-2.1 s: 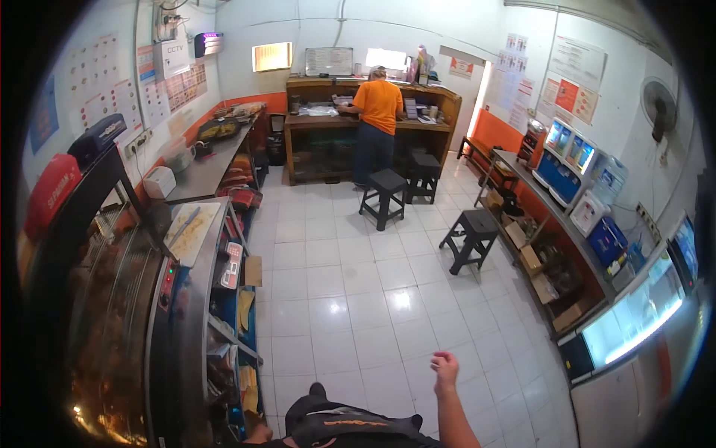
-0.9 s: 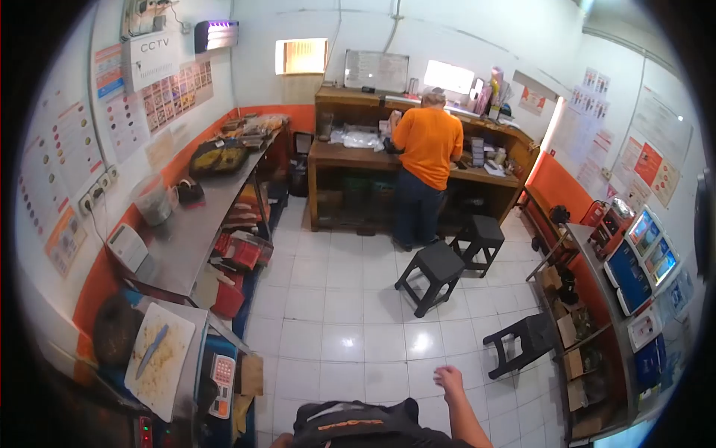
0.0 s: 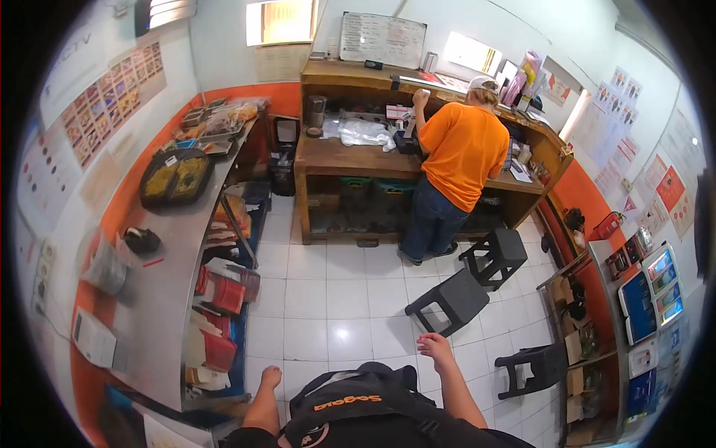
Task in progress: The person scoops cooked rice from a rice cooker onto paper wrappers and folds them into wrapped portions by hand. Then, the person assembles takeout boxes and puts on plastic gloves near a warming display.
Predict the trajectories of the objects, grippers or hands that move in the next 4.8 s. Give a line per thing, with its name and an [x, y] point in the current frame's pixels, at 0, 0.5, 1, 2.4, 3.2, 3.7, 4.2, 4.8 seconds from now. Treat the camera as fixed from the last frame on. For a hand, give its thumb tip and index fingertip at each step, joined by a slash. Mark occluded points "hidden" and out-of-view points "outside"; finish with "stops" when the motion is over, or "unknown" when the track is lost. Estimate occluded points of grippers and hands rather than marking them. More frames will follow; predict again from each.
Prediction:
left hand: [280, 371]/[279, 371] [306, 337]/[300, 340] [287, 288]/[287, 290] [306, 283]/[302, 286] [313, 289]/[310, 292] [313, 293]/[311, 296] [316, 284]/[314, 287] [313, 291]/[311, 292]
right hand: [422, 340]/[420, 337] [420, 259]/[419, 260] [466, 131]/[464, 117] [477, 126]/[485, 120] [436, 188]/[427, 179] stops

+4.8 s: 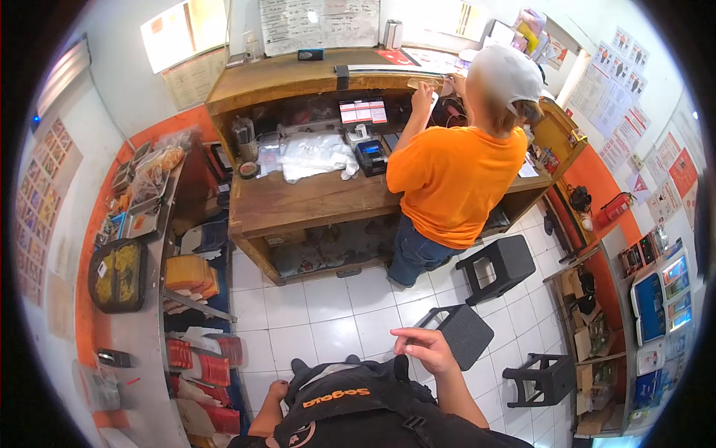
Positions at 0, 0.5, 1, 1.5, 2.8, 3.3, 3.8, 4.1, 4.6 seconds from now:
left hand: [290, 386]/[289, 385] [291, 386]/[290, 385] [290, 389]/[291, 390] [294, 394]/[287, 383] [281, 407]/[280, 400] [285, 431]/[284, 427] outside outside outside
right hand: [406, 350]/[394, 333] [402, 352]/[392, 341] [401, 358]/[393, 357] [402, 360]/[395, 360] [393, 332]/[385, 329] [345, 374]/[327, 367] outside outside unknown

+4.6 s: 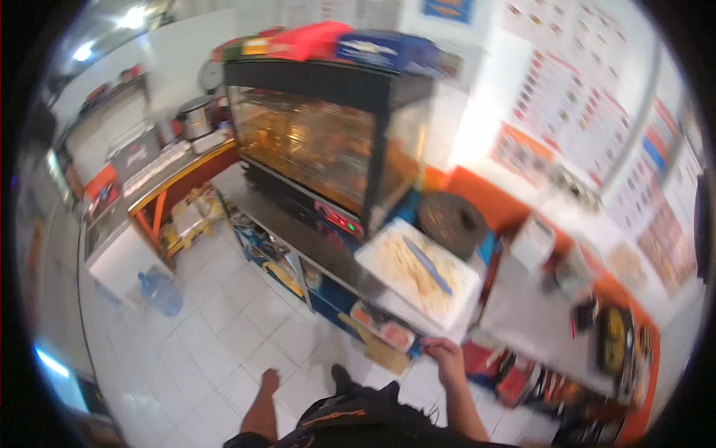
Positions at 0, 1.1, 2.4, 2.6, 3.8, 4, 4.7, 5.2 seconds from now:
blue and orange takeout box: hidden hidden [410, 45] [444, 20] [437, 237] [418, 231] [368, 213] [365, 207]
blue and orange takeout box: hidden hidden [408, 46] [442, 21] [425, 242] [418, 248] stops
blue and orange takeout box: hidden hidden [407, 48] [441, 22] [422, 250] [424, 269] stops
left hand: [280, 376]/[281, 375] [210, 84]/[210, 83] [433, 37]/[428, 36] [448, 14]/[444, 12] [404, 252]/[403, 250] [382, 232]/[379, 233] [352, 238]/[357, 243] [325, 218]/[333, 217]
right hand: [430, 349]/[426, 343] [256, 219]/[254, 218] [419, 286]/[416, 280] [428, 284]/[425, 278] [411, 286]/[419, 282] [413, 295]/[416, 299] [361, 237]/[365, 225] [379, 234]/[392, 233]

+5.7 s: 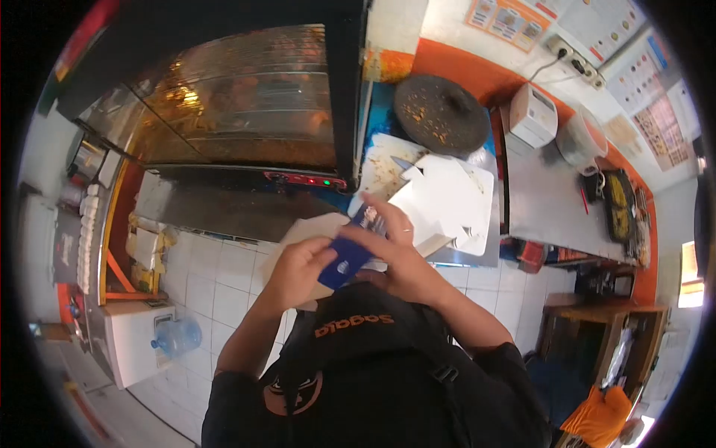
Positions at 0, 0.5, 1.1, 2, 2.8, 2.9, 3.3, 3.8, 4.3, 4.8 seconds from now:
blue and orange takeout box: [333, 253] [306, 226] [300, 220] [244, 196] stops
blue and orange takeout box: [439, 205] [439, 205] [439, 205] [440, 206] [451, 244] [458, 236] [455, 221] [476, 251] [485, 204] [542, 260]
left hand: [328, 257]/[333, 239] [287, 218]/[292, 202] [294, 233]/[294, 216] [408, 244]/[412, 229] [427, 256]/[425, 258] [428, 242]/[420, 243] [394, 226]/[394, 223] [391, 269]/[395, 263] [429, 265]/[428, 254] [484, 266]/[479, 235]
right hand: [365, 276]/[351, 236] [320, 273]/[331, 255] [313, 236]/[328, 225] [424, 250]/[420, 251] [439, 268]/[442, 256] [436, 260]/[441, 250] [446, 246]/[449, 248] [432, 284]/[449, 271] [499, 280]/[507, 255] [527, 304]/[549, 282]

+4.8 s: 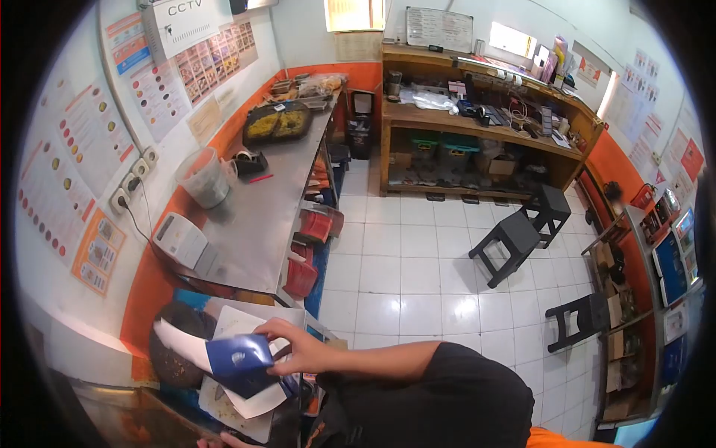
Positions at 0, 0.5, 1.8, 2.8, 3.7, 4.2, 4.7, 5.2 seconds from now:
blue and orange takeout box: [229, 361] [247, 381] [263, 439] outside stops
blue and orange takeout box: [252, 386] [252, 386] [252, 386] [186, 352] hidden hidden hidden hidden
left hand: [228, 431]/[210, 429] [237, 411]/[230, 399] outside/[233, 446] outside [413, 443]/[415, 443] [440, 435]/[443, 434] [435, 447]/[437, 444] outside
right hand: [273, 370]/[255, 341] [290, 430]/[267, 413] [259, 404]/[250, 393] [228, 357]/[218, 344] unknown

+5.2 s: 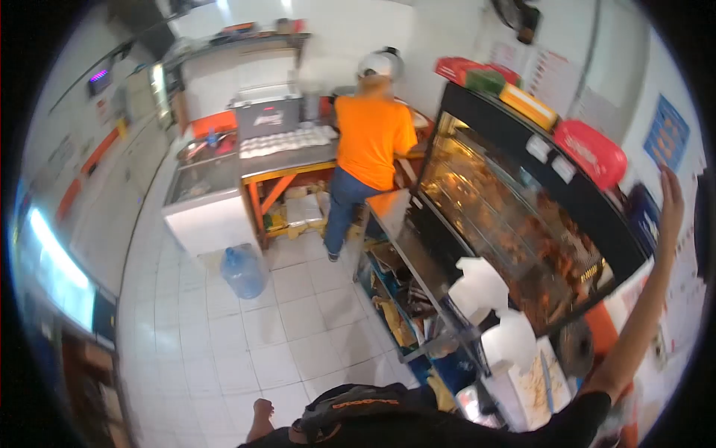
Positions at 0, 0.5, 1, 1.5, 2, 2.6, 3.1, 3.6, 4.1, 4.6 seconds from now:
clear plastic glove: hidden hidden hidden hidden hidden hidden hidden hidden [423, 373] [395, 363]
left hand: [273, 403]/[276, 408] [309, 383]/[307, 385] [333, 372]/[331, 374] [400, 396]/[400, 391] [322, 428]/[323, 427] outside [305, 433]/[306, 432] outside [422, 389]/[420, 382] [382, 357]/[383, 358]
right hand: [661, 178]/[660, 171] [478, 380]/[478, 378] [520, 391]/[516, 390] [523, 389]/[518, 389] [484, 379]/[481, 379] [374, 414]/[376, 413] [420, 407]/[422, 405] [454, 361]/[458, 355] [432, 386]/[440, 384] [416, 374]/[418, 365]

